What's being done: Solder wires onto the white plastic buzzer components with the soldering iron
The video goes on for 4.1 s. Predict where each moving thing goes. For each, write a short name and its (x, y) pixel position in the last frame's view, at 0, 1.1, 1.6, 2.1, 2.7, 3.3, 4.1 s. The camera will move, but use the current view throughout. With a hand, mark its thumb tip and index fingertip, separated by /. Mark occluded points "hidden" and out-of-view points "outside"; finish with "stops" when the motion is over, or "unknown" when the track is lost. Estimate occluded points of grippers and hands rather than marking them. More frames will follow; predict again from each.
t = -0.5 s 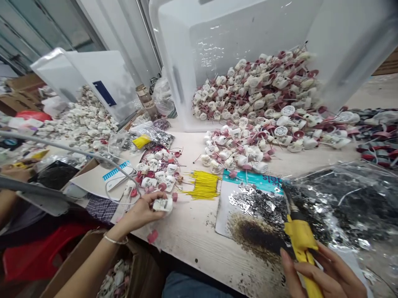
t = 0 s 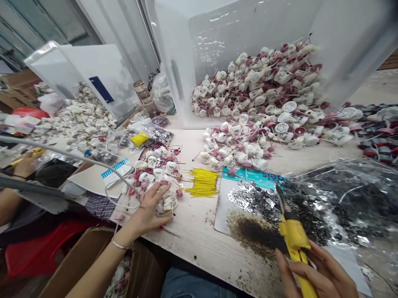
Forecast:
yellow soldering iron: (295, 240) (284, 249) hidden hidden (278, 254) (280, 257) (286, 251)
white buzzer component with brown cap: hidden (169, 160) (183, 172) (212, 205) (261, 261) stops
white buzzer component with pink cap: hidden hidden hidden (170, 202) (171, 199) (240, 246) (251, 245)
left hand: (168, 213)/(168, 187) (174, 164)/(166, 159) (179, 165)/(190, 171) (258, 275)/(262, 254) (171, 203)/(171, 195) (238, 262)/(233, 233) (234, 277)/(235, 254)
right hand: (276, 248)/(289, 261) (271, 260)/(278, 276) unknown

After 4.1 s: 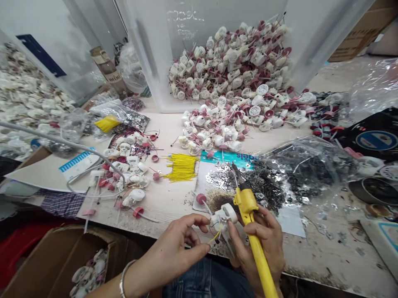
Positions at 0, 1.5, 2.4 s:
yellow soldering iron: (250, 217) (207, 209) (272, 227)
white buzzer component with pink cap: (223, 217) (198, 220) (214, 205)
left hand: (207, 247)/(209, 227) (161, 189)/(167, 193) (176, 203)/(178, 202)
right hand: (233, 222)/(243, 231) (212, 224)/(204, 221) (250, 232)/(261, 243)

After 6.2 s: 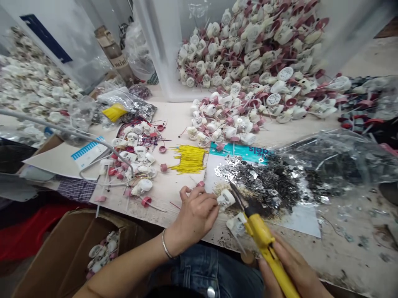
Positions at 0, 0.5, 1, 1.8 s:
yellow soldering iron: (262, 237) hidden hidden (275, 200)
white buzzer component with pink cap: (225, 199) (227, 199) (226, 200) (246, 200)
left hand: (219, 206)/(219, 209) (218, 204)/(218, 210) (209, 209)/(210, 211) (237, 208)/(239, 201)

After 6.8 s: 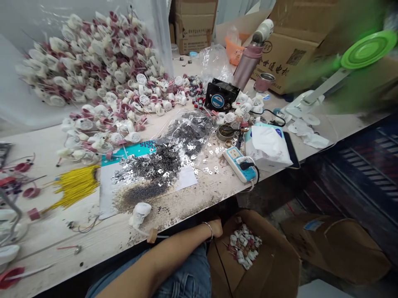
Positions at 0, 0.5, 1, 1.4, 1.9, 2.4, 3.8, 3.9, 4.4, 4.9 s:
yellow soldering iron: hidden hidden hidden (143, 207) (145, 203) (145, 203) (144, 204) (144, 205) (147, 201) (145, 197)
white buzzer component with brown cap: (141, 214) (141, 214) (141, 214) (141, 217) (140, 208) (140, 208) (141, 209) (141, 208) (141, 208) (130, 206)

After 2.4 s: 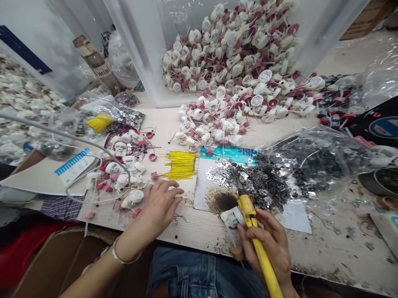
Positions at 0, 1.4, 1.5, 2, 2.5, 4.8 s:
left hand: (178, 198)/(184, 196) (225, 225)/(227, 230) (225, 225)/(226, 232) (229, 231)/(226, 223) (216, 227)/(232, 223) (229, 219)/(230, 222)
right hand: (243, 226)/(246, 232) (240, 228)/(246, 236) (240, 226)/(244, 233) (244, 228)/(250, 236) (241, 221)/(251, 226) unknown

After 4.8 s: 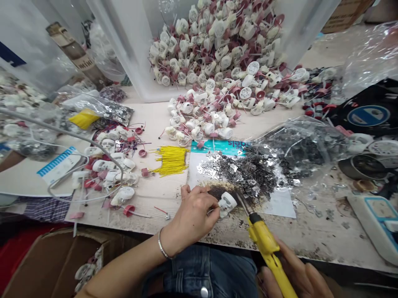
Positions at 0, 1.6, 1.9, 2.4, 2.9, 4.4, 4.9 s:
yellow soldering iron: hidden hidden (268, 215) (244, 210) (245, 211) hidden hidden
short yellow wire: hidden (224, 215) (211, 214) hidden hidden hidden hidden
left hand: (221, 210)/(222, 213) (215, 209)/(218, 211) (212, 221)/(215, 222) (212, 218)/(216, 221) (218, 216)/(222, 220) (213, 216)/(215, 222) (213, 215)/(214, 221)

